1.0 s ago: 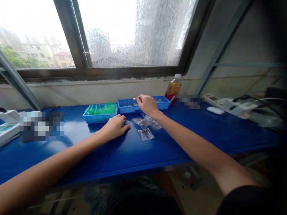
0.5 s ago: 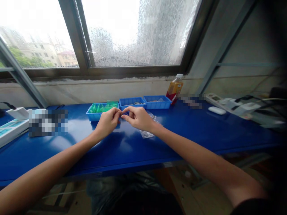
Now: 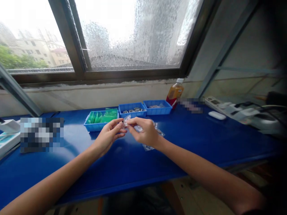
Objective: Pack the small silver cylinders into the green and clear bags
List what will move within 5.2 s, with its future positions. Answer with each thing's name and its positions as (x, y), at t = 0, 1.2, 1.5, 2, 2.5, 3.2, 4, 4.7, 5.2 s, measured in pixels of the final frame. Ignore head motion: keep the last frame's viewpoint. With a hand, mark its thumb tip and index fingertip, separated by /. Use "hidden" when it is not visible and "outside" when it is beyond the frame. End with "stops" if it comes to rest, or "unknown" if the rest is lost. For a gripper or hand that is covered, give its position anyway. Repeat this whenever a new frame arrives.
small clear bag: (127, 122) (126, 124) (126, 126) (124, 124) (153, 102) hidden hidden hidden hidden
small clear bag: hidden hidden hidden hidden (139, 133) (126, 133) (125, 128) (136, 111) hidden
small clear bag: hidden hidden hidden hidden hidden hidden hidden (142, 132) (136, 133)
left hand: (124, 123)/(125, 120) (123, 128)/(123, 127) (122, 125)/(124, 127) (123, 127)/(123, 125) (142, 152)/(146, 138) (122, 133)/(126, 127) (123, 123)/(124, 124) (134, 138)/(137, 130) (134, 139)/(137, 129)
right hand: (129, 126)/(127, 126) (127, 121)/(128, 128) (128, 124)/(128, 125) (128, 131)/(126, 121) (156, 102)/(154, 99) (127, 129)/(132, 135) (131, 125)/(126, 128) (140, 110)/(138, 109) (138, 128)/(137, 127)

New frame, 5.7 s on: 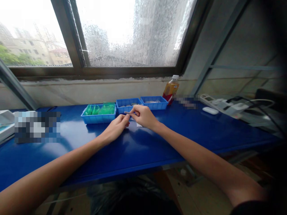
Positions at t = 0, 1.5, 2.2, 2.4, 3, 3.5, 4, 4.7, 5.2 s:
small clear bag: hidden (134, 120) (123, 113) (123, 110) (156, 97) hidden hidden hidden hidden
small clear bag: hidden hidden hidden hidden (142, 123) (140, 124) (138, 116) (133, 110) (131, 111)
left hand: (130, 117)/(131, 119) (134, 129)/(136, 122) (123, 109)/(125, 116) (122, 110)/(123, 112) (143, 126)/(143, 114) (139, 129)/(142, 127) (137, 116)/(138, 119) (134, 115)/(136, 114) (130, 111)/(132, 111)
right hand: (132, 114)/(131, 116) (135, 120)/(132, 116) (130, 117)/(122, 115) (127, 117)/(124, 116) (155, 94)/(155, 95) (142, 125)/(140, 121) (139, 114)/(139, 114) (134, 107)/(134, 114) (132, 112)/(132, 110)

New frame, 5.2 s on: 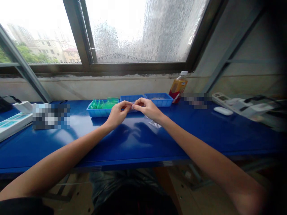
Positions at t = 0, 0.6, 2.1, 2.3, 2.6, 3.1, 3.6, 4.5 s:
small clear bag: hidden hidden (132, 111) (136, 115) (135, 112) (128, 99) (134, 100) (162, 94)
left hand: (132, 106)/(134, 106) (140, 124)/(139, 119) (132, 109)/(131, 103) (137, 113)/(136, 114) (134, 105)/(137, 109) (126, 99)/(128, 97) (130, 98)/(134, 104) (146, 131)/(148, 127)
right hand: (133, 107)/(134, 106) (152, 101)/(156, 101) unknown

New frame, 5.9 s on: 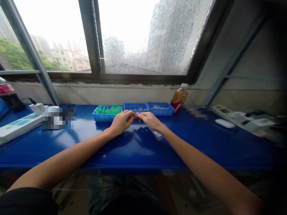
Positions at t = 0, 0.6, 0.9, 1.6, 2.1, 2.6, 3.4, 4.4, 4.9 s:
small clear bag: (157, 134) (157, 134) (157, 134) (144, 126) (141, 122) (135, 114) (135, 115) hidden hidden
left hand: (134, 117)/(135, 117) (133, 115)/(133, 116) (134, 117)/(136, 116) (146, 132)/(145, 128) (142, 123)/(140, 127) (134, 115)/(135, 117) (134, 113)/(135, 113) (127, 122)/(126, 116) (128, 115)/(127, 107)
right hand: (136, 113)/(137, 121) (140, 117)/(132, 116) (139, 116)/(136, 112) (149, 118)/(150, 120) (143, 121)/(144, 122) (135, 117)/(137, 120) (137, 118)/(133, 113) (152, 111)/(154, 108) (161, 105)/(164, 113)

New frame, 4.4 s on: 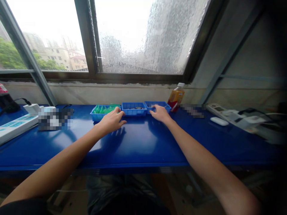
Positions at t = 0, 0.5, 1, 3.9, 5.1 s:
blue plastic tray: (134, 109) (135, 109) (133, 115) (126, 107) (134, 102)
bunch of small silver cylinders: (138, 108) (137, 108) (133, 115) (132, 125) (130, 125)
left hand: (125, 121)/(124, 116) (126, 114)/(125, 106) (122, 116)/(125, 115) (126, 107)/(124, 107) (135, 115)/(134, 116)
right hand: (150, 110)/(151, 107) (159, 104)/(161, 112) (160, 108)/(163, 109) (134, 113)/(132, 105) (144, 94)/(146, 92)

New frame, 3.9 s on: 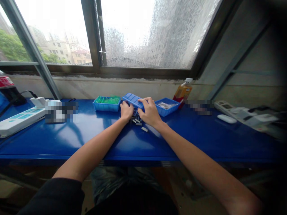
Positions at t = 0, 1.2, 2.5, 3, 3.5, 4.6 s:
blue plastic tray: (134, 102) (141, 98) (132, 96) stops
blue plastic tray: (167, 106) (167, 106) (163, 108) (145, 103) (138, 101) (157, 102)
left hand: (132, 102)/(129, 102) (141, 111)/(140, 112) (129, 121)/(127, 122) unknown
right hand: (140, 108)/(138, 101) (150, 89)/(152, 87) (168, 106)/(169, 103) (138, 100)/(139, 95) (141, 100)/(137, 93) (154, 95)/(153, 94)

